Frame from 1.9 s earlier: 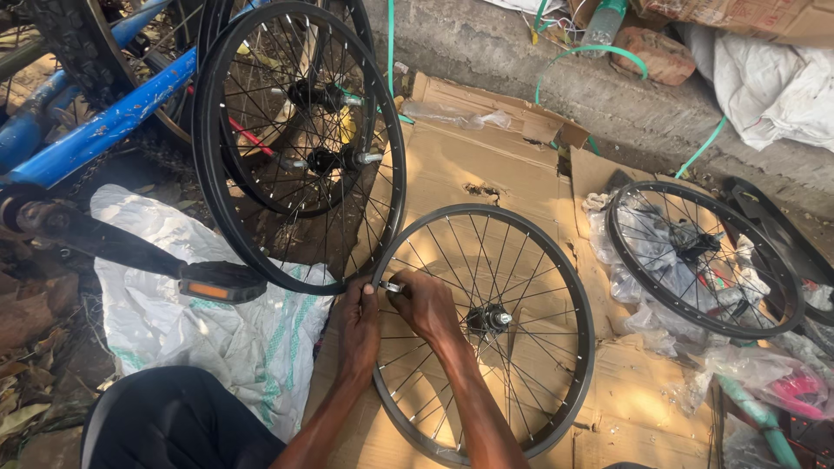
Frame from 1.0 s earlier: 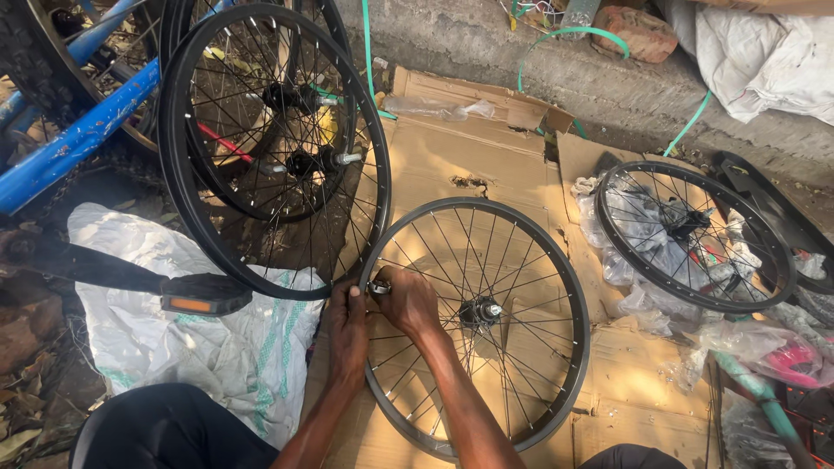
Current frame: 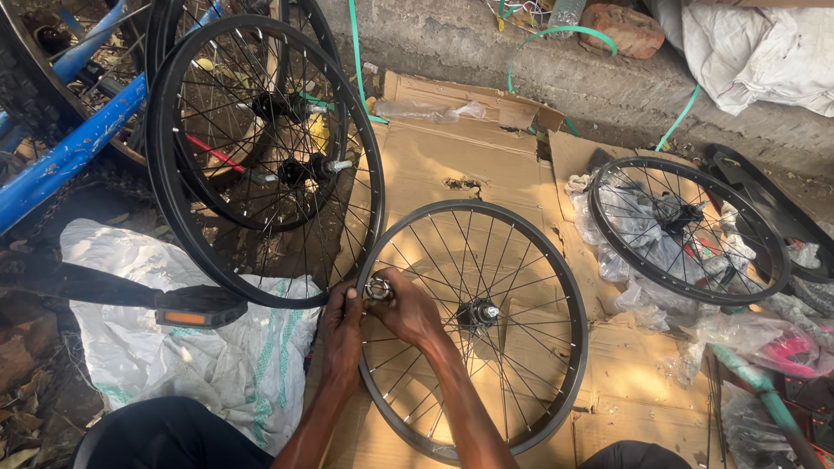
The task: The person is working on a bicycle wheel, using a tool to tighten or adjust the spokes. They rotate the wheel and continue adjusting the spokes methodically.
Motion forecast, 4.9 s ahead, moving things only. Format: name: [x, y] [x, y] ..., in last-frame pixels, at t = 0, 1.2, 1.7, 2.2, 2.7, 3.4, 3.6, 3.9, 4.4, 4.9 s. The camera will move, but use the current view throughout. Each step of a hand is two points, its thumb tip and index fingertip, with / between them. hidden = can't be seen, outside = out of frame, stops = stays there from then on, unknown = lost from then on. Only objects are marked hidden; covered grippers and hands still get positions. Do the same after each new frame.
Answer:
round silver spoke wrench: [378, 289] [385, 292] [380, 286] [379, 287] [389, 283] [379, 312] [378, 303] [380, 291] [380, 284] [380, 282]
right hand: [367, 308]/[378, 286] [378, 291]/[387, 290] [371, 300]/[383, 283] [373, 292]/[379, 282] [390, 287]/[398, 282] [387, 319]/[376, 300] [383, 311]/[389, 303] [377, 303]/[388, 291] [372, 298]/[392, 284] [375, 291]/[398, 280]

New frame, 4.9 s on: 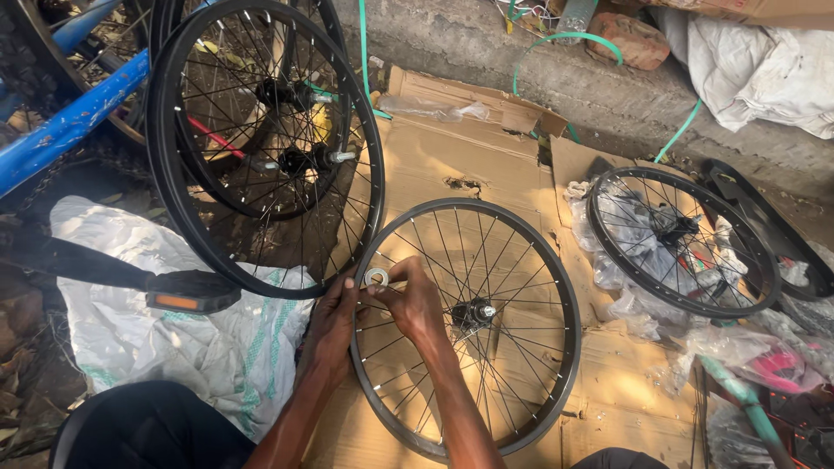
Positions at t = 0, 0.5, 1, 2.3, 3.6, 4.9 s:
round silver spoke wrench: [375, 278] [375, 278] [376, 279] [391, 269] [376, 280] [374, 276]

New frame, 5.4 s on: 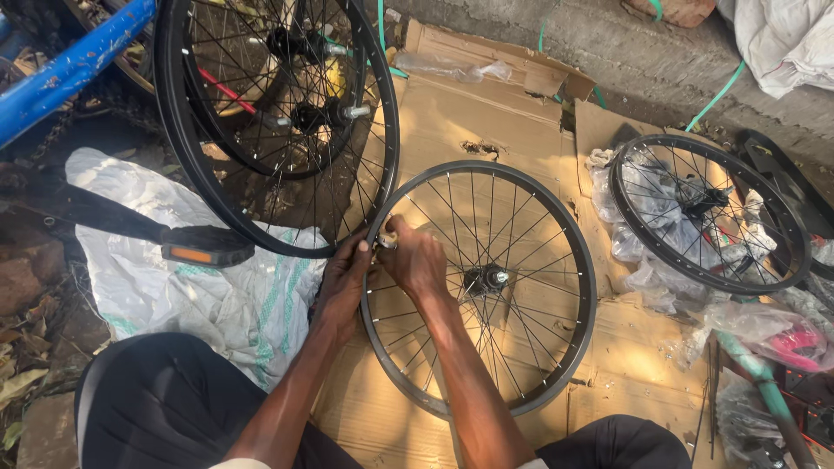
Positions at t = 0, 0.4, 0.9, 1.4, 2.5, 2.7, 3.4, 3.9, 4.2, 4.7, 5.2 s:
round silver spoke wrench: [387, 238] [383, 242] [381, 242] [386, 244] [390, 244] [396, 256] [391, 235] stops
right hand: [384, 252]/[394, 230] [378, 252]/[397, 233] [380, 250]/[395, 245] [379, 262]/[397, 238] [385, 250]/[397, 245] [391, 270]/[396, 244] [385, 247]/[395, 233] [392, 240]/[412, 227] [379, 245]/[393, 232] [395, 244]/[414, 229] [396, 244]/[404, 235]

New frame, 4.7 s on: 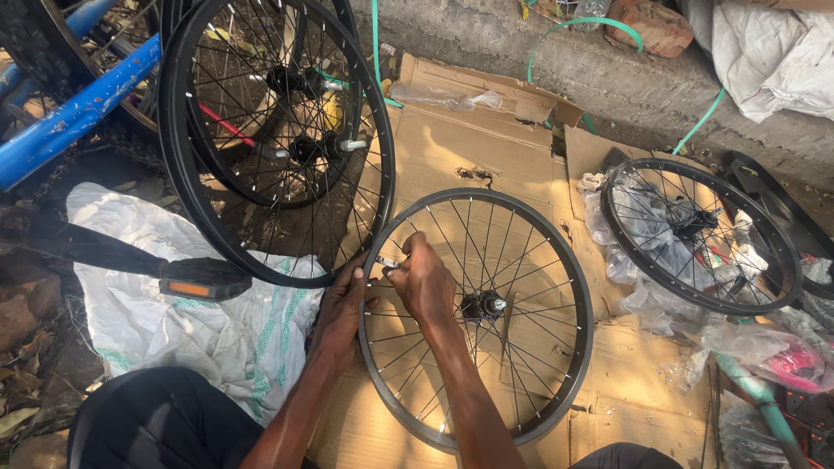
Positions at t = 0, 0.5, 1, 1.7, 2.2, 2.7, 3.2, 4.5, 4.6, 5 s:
right hand: [392, 269]/[410, 254] [393, 270]/[400, 260] [394, 265]/[399, 259] [381, 277]/[394, 261] [398, 271]/[399, 265] [381, 277]/[391, 270] [391, 247]/[398, 259] [389, 270]/[396, 261] [381, 284]/[393, 261] [385, 282]/[392, 268]

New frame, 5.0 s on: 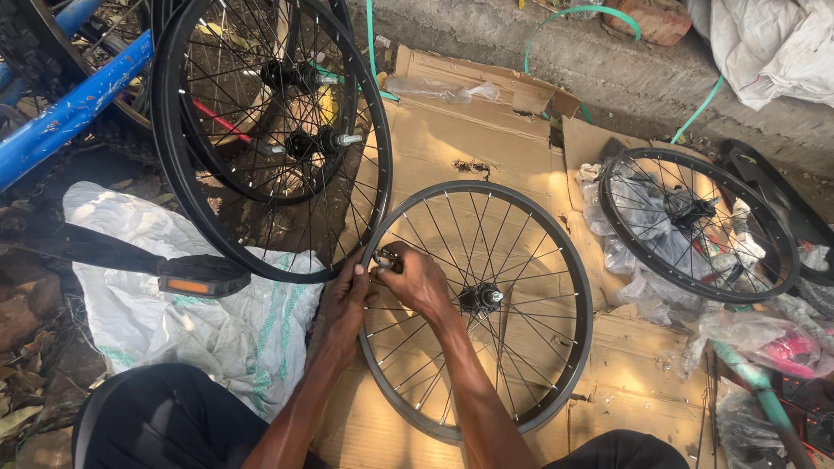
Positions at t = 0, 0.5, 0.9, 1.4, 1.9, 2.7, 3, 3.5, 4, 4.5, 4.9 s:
round silver spoke wrench: [386, 259] [384, 256] [386, 257] [385, 260] [383, 259] [384, 261] [385, 259] [383, 261] [384, 260] [381, 259] [389, 291]
right hand: [384, 276]/[391, 262] [380, 265]/[383, 252] [381, 266]/[388, 243] [393, 270]/[393, 251] [380, 278]/[390, 257] [382, 275]/[387, 261] [380, 267]/[386, 260] [386, 268]/[389, 257] [385, 263]/[390, 251] [378, 271]/[388, 265] [389, 298]/[389, 279]

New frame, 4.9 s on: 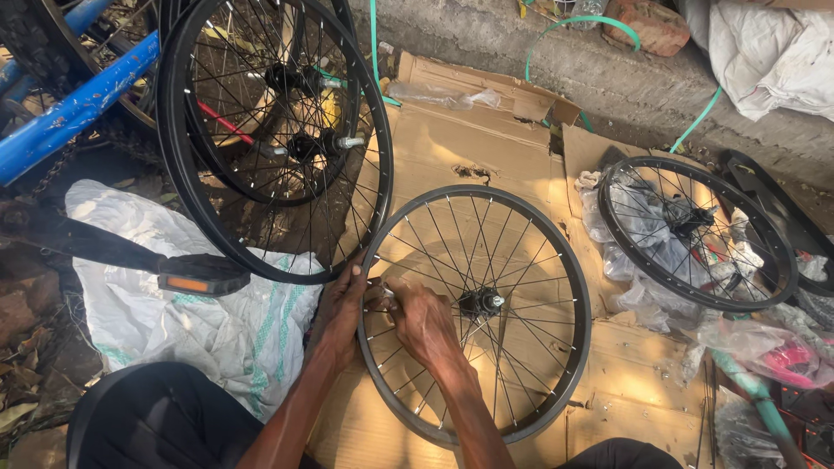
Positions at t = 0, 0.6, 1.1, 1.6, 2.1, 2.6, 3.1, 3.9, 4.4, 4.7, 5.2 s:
small black spoked bicycle wheel: [474, 315] [473, 303] [474, 307] [468, 313] [472, 305] [467, 290] stops
round silver spoke wrench: [388, 294] [390, 268] [381, 263] [382, 261] [391, 237] [382, 242] [395, 248] [379, 248] stops
left hand: [358, 266]/[373, 254] [362, 268]/[366, 248] [364, 267]/[371, 253] [376, 229]/[373, 202] [400, 247]/[392, 218] [365, 263]/[372, 253] [350, 269]/[368, 285] [347, 272]/[365, 278] [347, 266]/[369, 280] [349, 266]/[369, 283] [348, 269]/[367, 268]
right hand: [388, 301]/[388, 283] [375, 268]/[389, 263] [375, 269]/[386, 262] [371, 272]/[391, 254] [389, 242]/[400, 221] [374, 251]/[385, 234] [374, 243]/[388, 251] [371, 259]/[384, 254] [391, 233]/[391, 250] [377, 238]/[388, 247] [370, 259]/[389, 256]

